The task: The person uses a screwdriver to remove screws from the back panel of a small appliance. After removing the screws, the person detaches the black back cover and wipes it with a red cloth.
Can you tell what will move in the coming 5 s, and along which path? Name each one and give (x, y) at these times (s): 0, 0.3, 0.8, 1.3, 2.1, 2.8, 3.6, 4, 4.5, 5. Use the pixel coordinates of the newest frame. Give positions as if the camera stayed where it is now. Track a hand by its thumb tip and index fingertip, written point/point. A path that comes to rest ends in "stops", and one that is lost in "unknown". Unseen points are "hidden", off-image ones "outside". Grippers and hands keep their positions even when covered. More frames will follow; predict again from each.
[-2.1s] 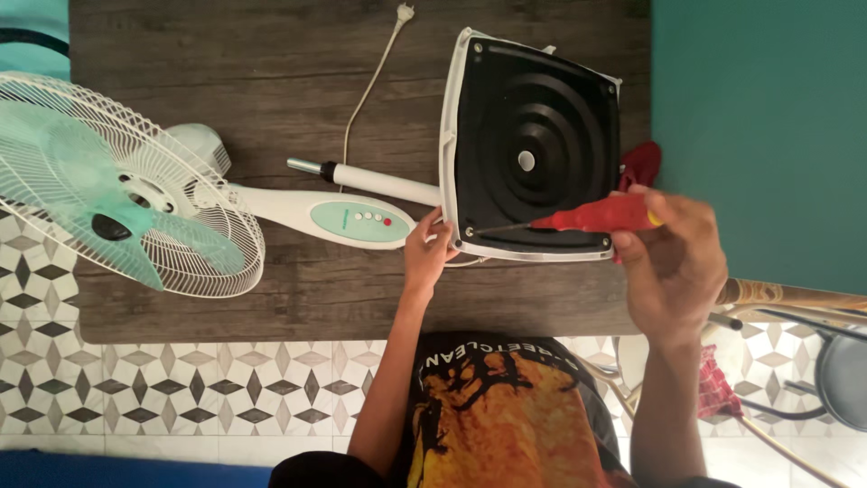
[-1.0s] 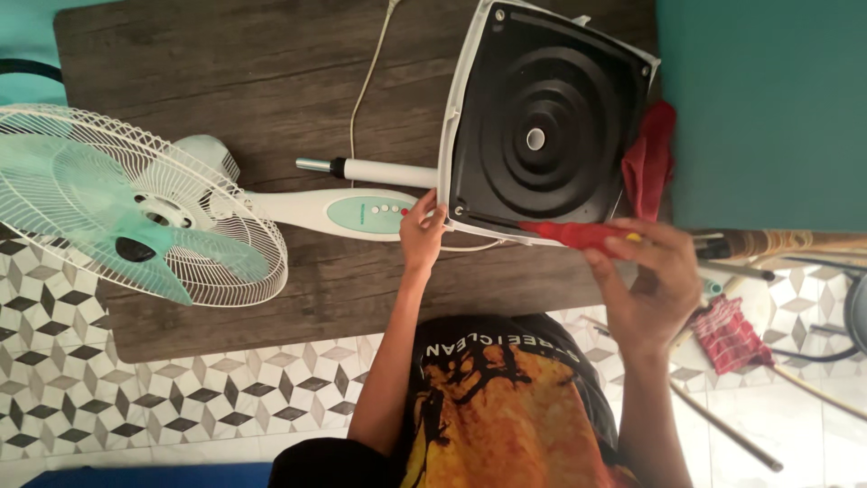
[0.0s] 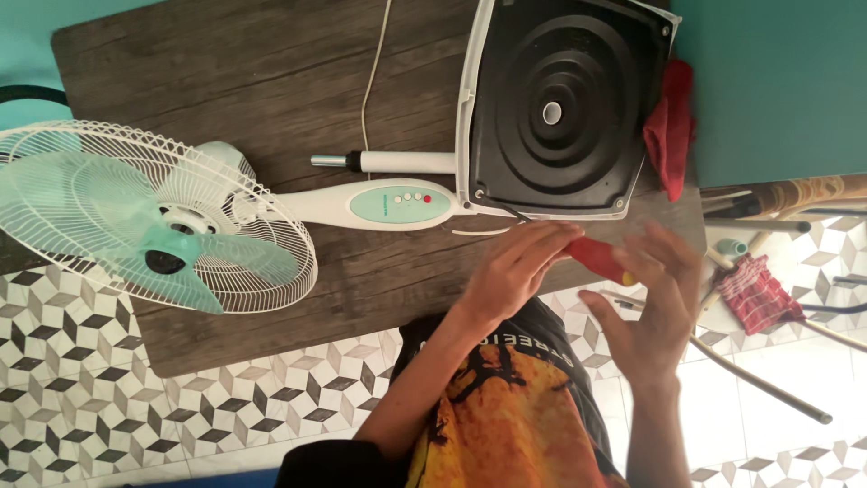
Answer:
red-handled screwdriver: (580, 248) (587, 248) (588, 253) (579, 244) (575, 244) (578, 236) (579, 253) (583, 238) (586, 239) (598, 241)
left hand: (570, 256)/(577, 230) (582, 258)/(590, 226) (577, 260)/(591, 230) (579, 250)/(585, 222) (580, 245)/(580, 224) (574, 247)/(578, 217) (577, 252)/(577, 233) (548, 242)/(561, 216) (484, 199)/(484, 187) (485, 197)/(482, 196)
right hand: (584, 295)/(624, 263) (612, 287)/(676, 256) (603, 274)/(665, 251) (603, 273)/(675, 247) (584, 275)/(626, 237) (604, 267)/(658, 231) (593, 269)/(632, 240) (610, 269)/(657, 238) (607, 268)/(654, 243) (621, 272)/(676, 247)

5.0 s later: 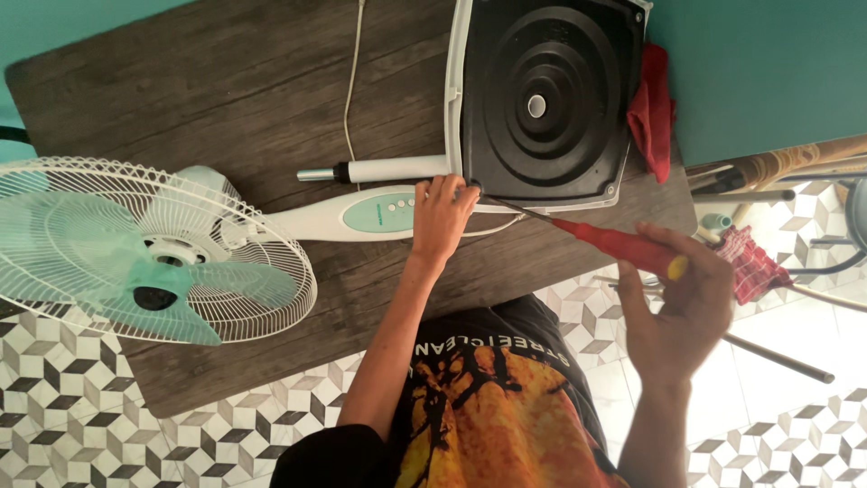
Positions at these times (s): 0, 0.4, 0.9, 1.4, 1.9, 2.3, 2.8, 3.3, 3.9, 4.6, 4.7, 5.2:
red-handled screwdriver: (593, 236) (603, 236) (602, 238) (587, 243) (587, 251) (668, 262) (780, 255) (753, 256) (725, 273) stops
small silver screw: hidden hidden hidden hidden (420, 269) (430, 271) (502, 293) stops
left hand: (476, 195)/(472, 194) (475, 195)/(471, 190) (474, 197)/(463, 197) (435, 265)/(428, 262) (438, 274)/(429, 261) (442, 271)/(433, 257) (598, 263)/(602, 255) (577, 231)/(593, 216) (588, 226)/(597, 209) (599, 214)/(606, 212) (595, 212)/(603, 206) (608, 216)/(608, 212)
right hand: (620, 265)/(673, 237) (634, 259)/(691, 241) (629, 257)/(683, 238) (613, 256)/(658, 229) (623, 269)/(672, 245) (707, 285)/(770, 267) (805, 276)/(866, 271) (780, 277)/(844, 275) (748, 303)/(800, 299) (743, 310)/(794, 307) stops

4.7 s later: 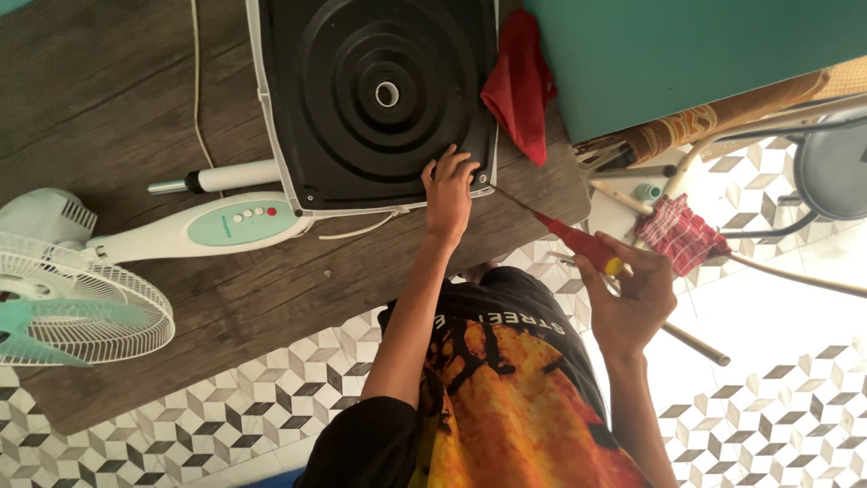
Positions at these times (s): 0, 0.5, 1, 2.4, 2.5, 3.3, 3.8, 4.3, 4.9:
red-handled screwdriver: (559, 230) (556, 226) (557, 229) (547, 220) (544, 221) (560, 217) (566, 215) (570, 216) (572, 218)
left hand: (472, 178)/(478, 171) (483, 182)/(483, 177) (483, 183)/(481, 178) (536, 219)/(534, 209) (535, 216)/(530, 204) (550, 223)/(563, 191) (558, 224)/(576, 190) (559, 222)/(577, 195) (560, 220)/(571, 204)
right hand: (582, 259)/(620, 249) (578, 256)/(615, 247) (578, 259)/(615, 250) (567, 237)/(604, 239) (565, 240)/(600, 234) (578, 243)/(603, 191) (581, 242)/(604, 206) (588, 240)/(621, 201) (576, 242)/(617, 215)

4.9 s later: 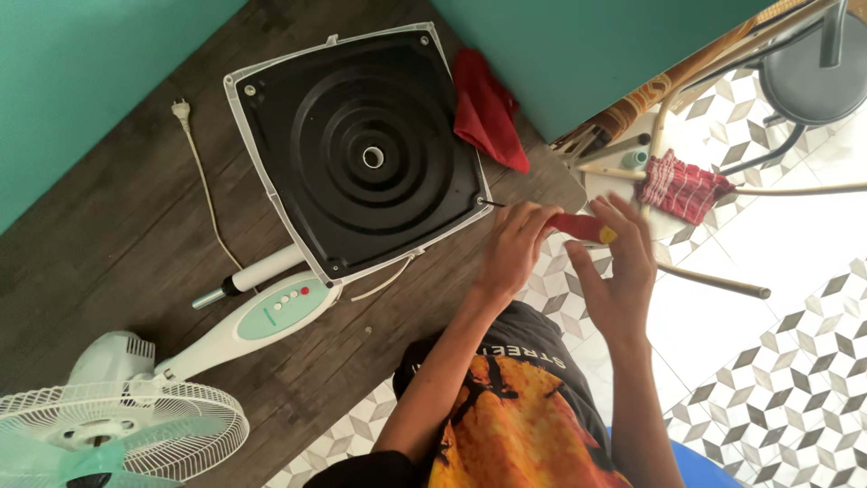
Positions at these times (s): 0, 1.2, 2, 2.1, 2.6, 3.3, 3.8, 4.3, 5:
red-handled screwdriver: (561, 222) (567, 217) (558, 203) (556, 206) (554, 202) (552, 202) (547, 201) (569, 203) (588, 221)
left hand: (553, 225)/(557, 208) (557, 226)/(567, 204) (552, 212)/(557, 188) (553, 207)/(558, 187) (550, 206)/(548, 189) (556, 208)/(549, 189) (515, 212)/(494, 172) (475, 220)/(471, 215) (479, 209)/(472, 208)
right hand: (572, 245)/(597, 209) (589, 232)/(617, 205) (592, 216)/(593, 189) (583, 225)/(580, 198) (576, 215)/(589, 187) (573, 212)/(589, 169) (561, 205)/(572, 150) (592, 213)/(607, 171) (613, 229)/(628, 192)

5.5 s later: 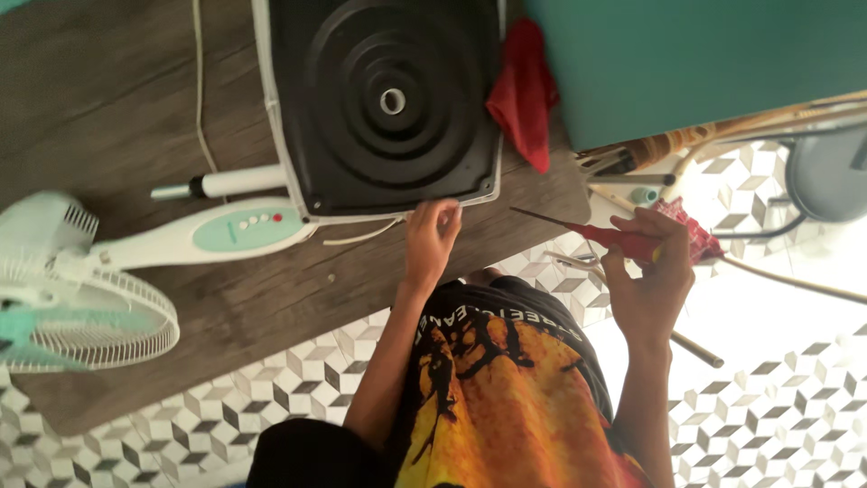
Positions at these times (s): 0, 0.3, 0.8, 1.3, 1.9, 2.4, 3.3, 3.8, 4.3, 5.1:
red-handled screwdriver: (593, 233) (565, 238) (546, 243) (562, 228) (608, 162) (630, 128) (634, 120) (618, 105) (435, 79) (416, 68)
square black and white fan base: (389, 100) (389, 100) (389, 100) (389, 100) (389, 100) (410, 162) (406, 164) (410, 154) (423, 154) (415, 142)
small silver screw: hidden hidden (401, 265) (412, 281) stops
left hand: (459, 214)/(455, 209) (411, 256)/(404, 252) (407, 264)/(398, 259) (393, 285)/(385, 275) (430, 263)/(433, 257) (503, 104)/(515, 83) (478, 60)/(490, 30) (468, 60)/(470, 10) (314, 68)/(279, 30) (312, 59)/(307, 29)
right hand: (612, 247)/(640, 216) (588, 249)/(610, 212) (574, 248)/(584, 215) (580, 226)/(599, 197) (624, 177)/(664, 151) (643, 153)/(688, 126) (652, 150)/(694, 126) (656, 137)/(694, 116) (477, 94)/(506, 65) (455, 96)/(491, 67)

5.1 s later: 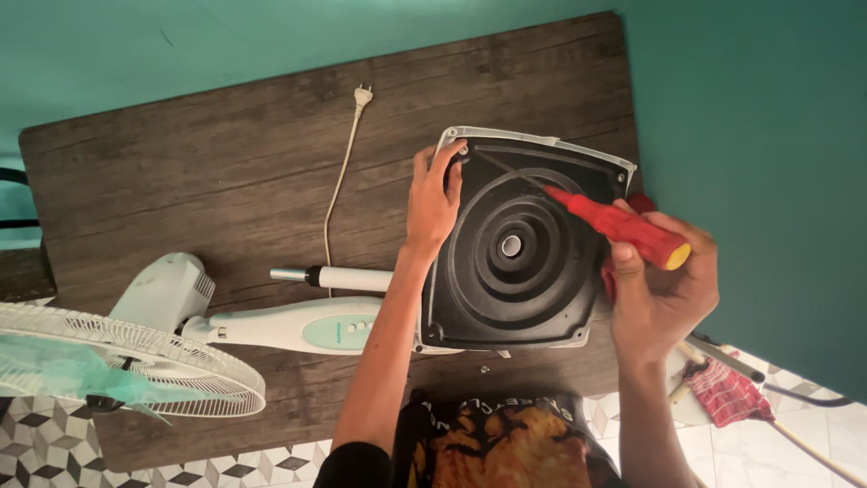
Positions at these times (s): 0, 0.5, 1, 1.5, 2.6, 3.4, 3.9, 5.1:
red-handled screwdriver: (583, 207) (580, 205) (576, 206) (571, 206) (571, 198) (553, 186) (555, 170) (547, 169)
right hand: (620, 241)/(653, 222) (616, 241)/(649, 222) (617, 240)/(647, 219) (607, 240)/(640, 221) (614, 228)/(641, 200) (571, 213)/(594, 171) (578, 172)/(616, 136) (580, 181)/(658, 155)

